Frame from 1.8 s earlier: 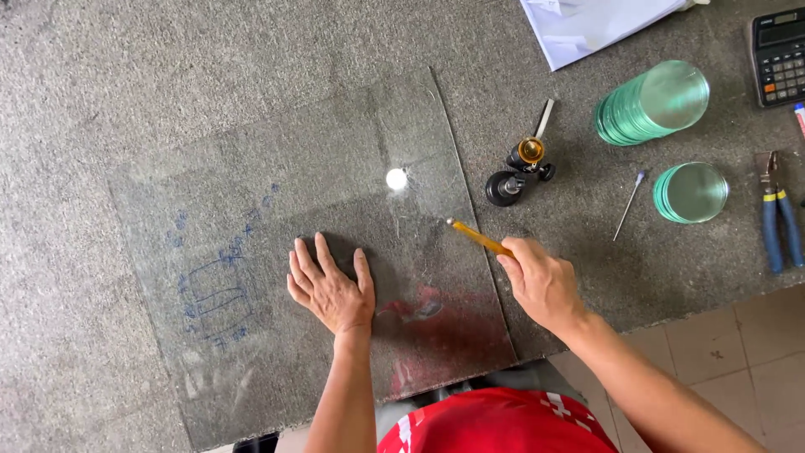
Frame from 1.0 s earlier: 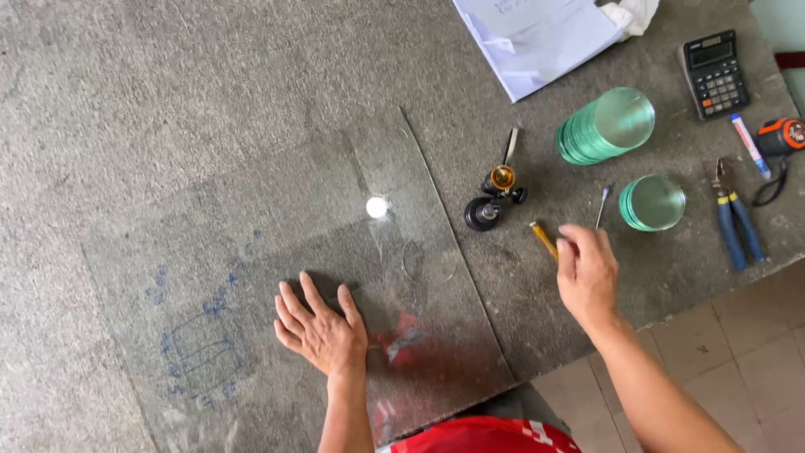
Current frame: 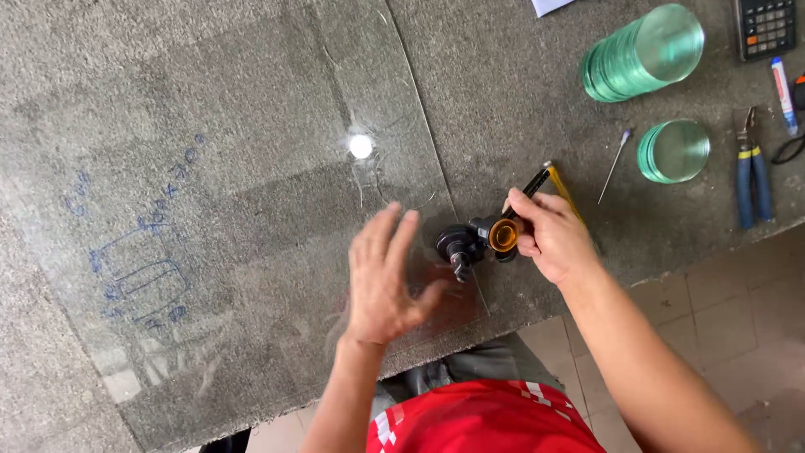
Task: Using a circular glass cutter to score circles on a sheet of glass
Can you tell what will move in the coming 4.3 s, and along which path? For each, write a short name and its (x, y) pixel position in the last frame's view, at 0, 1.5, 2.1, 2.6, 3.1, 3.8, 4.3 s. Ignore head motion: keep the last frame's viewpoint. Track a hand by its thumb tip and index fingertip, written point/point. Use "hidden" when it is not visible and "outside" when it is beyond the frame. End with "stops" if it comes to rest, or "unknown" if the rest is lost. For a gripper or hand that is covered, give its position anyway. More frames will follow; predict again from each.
black circular glass cutter with amber oil cup: (498, 237) (461, 236) (425, 225) (464, 240) (474, 249) stops
left hand: (437, 279)/(405, 210) (438, 273)/(424, 237) (442, 260)/(417, 230) (443, 264)/(421, 232) (440, 270)/(420, 231) stops
right hand: (509, 190)/(510, 210) (497, 186)/(495, 179) (418, 156)/(412, 145) (517, 203)/(521, 205) (527, 240)/(526, 235) stops

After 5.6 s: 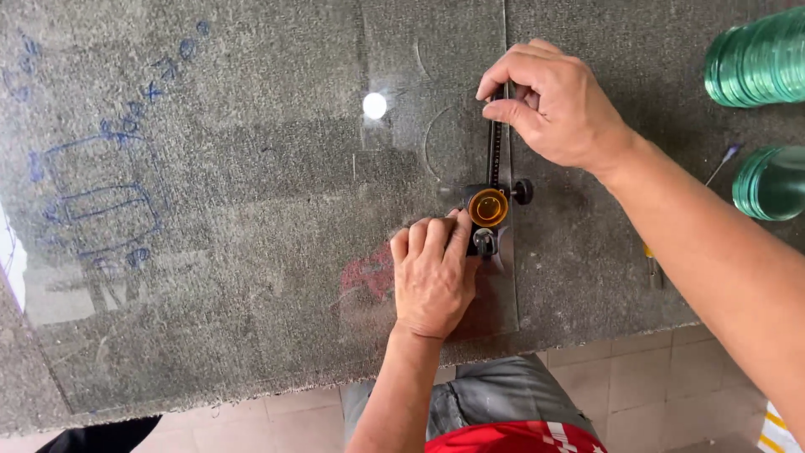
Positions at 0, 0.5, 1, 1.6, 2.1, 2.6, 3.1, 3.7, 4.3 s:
black circular glass cutter with amber oil cup: (488, 209) (480, 206) (515, 220) (521, 230) (510, 225) (503, 224) (504, 223) (530, 233) (530, 233)
left hand: (476, 258)/(462, 211) (467, 258)/(465, 210) (463, 254)/(472, 205) (469, 256)/(470, 203) (481, 263)/(482, 203) (474, 258)/(458, 205) (478, 262)/(471, 207) (446, 262)/(410, 209) (273, 189)/(193, 165)
right hand: (482, 111)/(489, 100) (468, 111)/(476, 101) (580, 158)/(580, 164) (588, 197)/(587, 201) (494, 269)/(506, 235) (487, 243)/(499, 225) (477, 235)/(499, 232) (571, 192)/(566, 203) (588, 241)/(613, 226)

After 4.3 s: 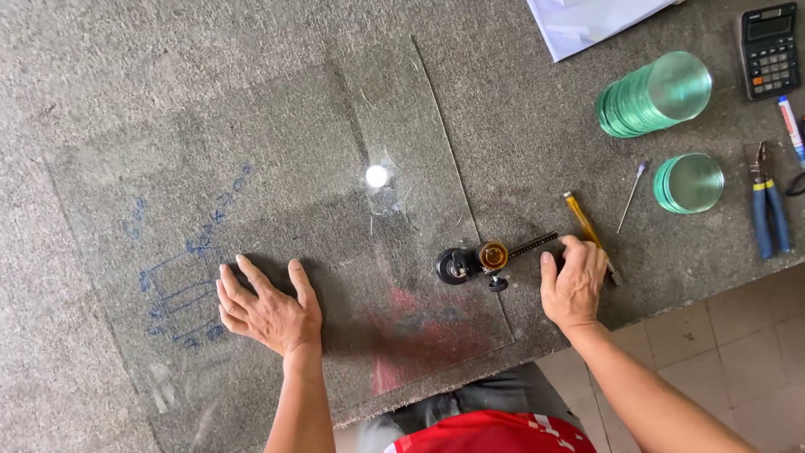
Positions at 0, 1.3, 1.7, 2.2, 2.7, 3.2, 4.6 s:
black circular glass cutter with amber oil cup: (489, 259) (489, 259) (489, 259) (494, 268) (497, 266) (456, 298) (487, 241)
right hand: (548, 256)/(563, 240) (549, 256)/(563, 228) (556, 247)/(559, 225) (547, 240)/(546, 233) (545, 240)/(544, 236) (440, 342)/(449, 354) (467, 213)/(500, 172)

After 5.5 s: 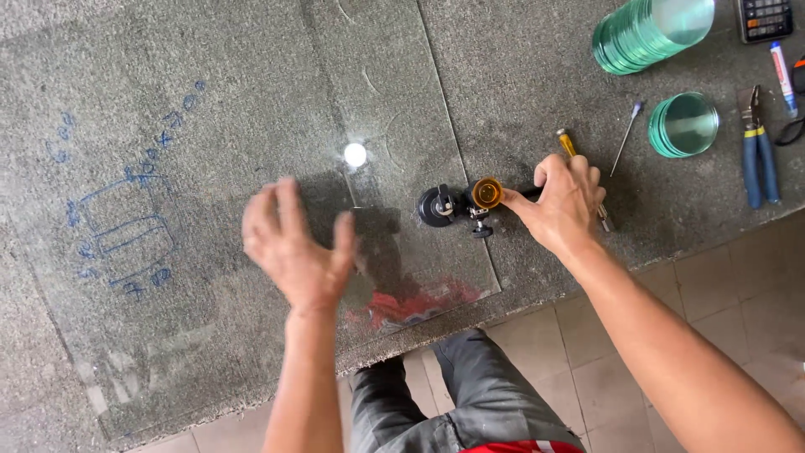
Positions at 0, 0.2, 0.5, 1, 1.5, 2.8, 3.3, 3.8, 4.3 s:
yellow-handled glass cutter: (574, 154) (574, 154) (574, 154) (574, 154) (575, 178) (578, 173) (585, 181) stops
black circular glass cutter with amber oil cup: (482, 199) (482, 199) (450, 209) (450, 212) (379, 199) (328, 218) (486, 269) (481, 261) (489, 264)
left hand: (346, 216)/(289, 179) (447, 245)/(424, 187) (453, 235)/(432, 185) (448, 233)/(434, 195) (397, 233)/(385, 214) (357, 243)/(338, 237) (485, 299)/(479, 269) (473, 301)/(464, 257) (477, 296)/(456, 254)
right hand: (500, 195)/(540, 185) (503, 186)/(537, 165) (431, 213)/(435, 193) (447, 217)/(463, 196) (579, 200)/(593, 194) (577, 195)/(585, 182) (541, 225)/(533, 236) (537, 226)/(546, 222) (545, 216)/(543, 218)

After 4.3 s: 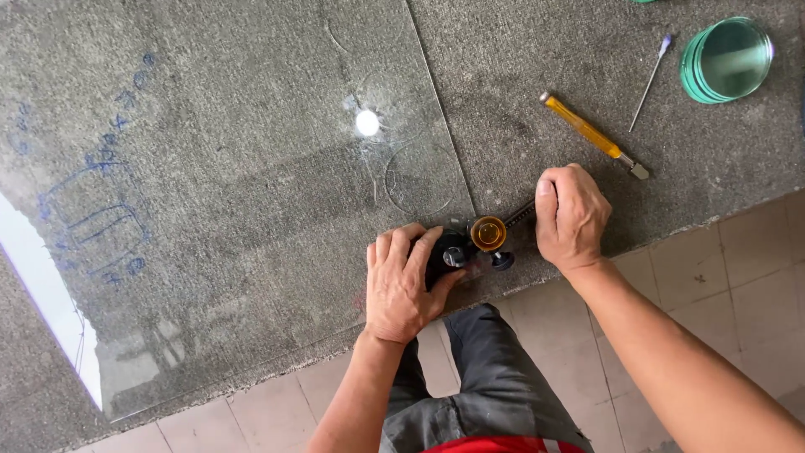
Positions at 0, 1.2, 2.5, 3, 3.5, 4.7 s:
black circular glass cutter with amber oil cup: (487, 237) (458, 230) (495, 248) (497, 250) (497, 246) (474, 249)
left hand: (464, 274)/(439, 229) (460, 269)/(432, 230) (455, 272)/(444, 225) (448, 271)/(443, 226) (451, 277)/(445, 224) (458, 272)/(439, 225)
right hand: (543, 181)/(543, 184) (471, 136)/(471, 138) (568, 214)/(565, 220) (567, 213)/(561, 216) (565, 212)/(559, 219) (442, 272)/(456, 250)

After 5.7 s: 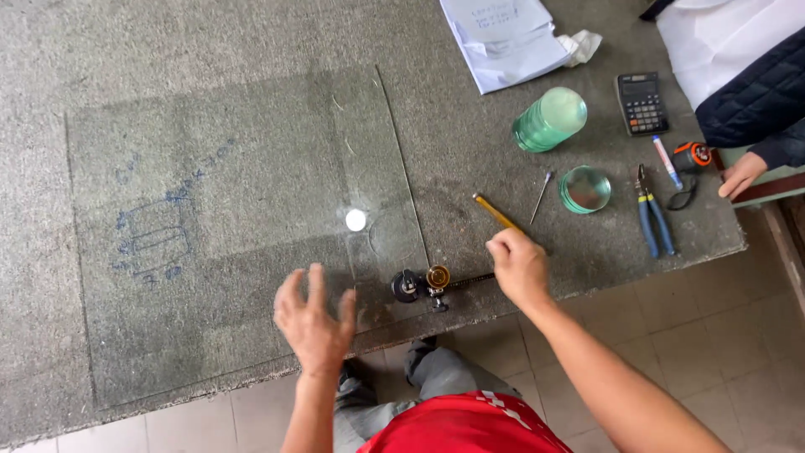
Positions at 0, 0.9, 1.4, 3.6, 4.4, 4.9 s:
thin swab with purple tip: (540, 199) (450, 252) (433, 266) (760, 295) (650, 225) hidden
left hand: (354, 292)/(322, 267) (291, 256)/(241, 259) (290, 257)/(242, 258) (590, 290)/(602, 245) (755, 215)/(735, 201) (779, 225)/(764, 201)
right hand: (488, 244)/(494, 253) (475, 250)/(475, 257) (455, 255)/(459, 268) (778, 314)/(772, 313) (654, 240)/(646, 237) (723, 272)/(721, 264)

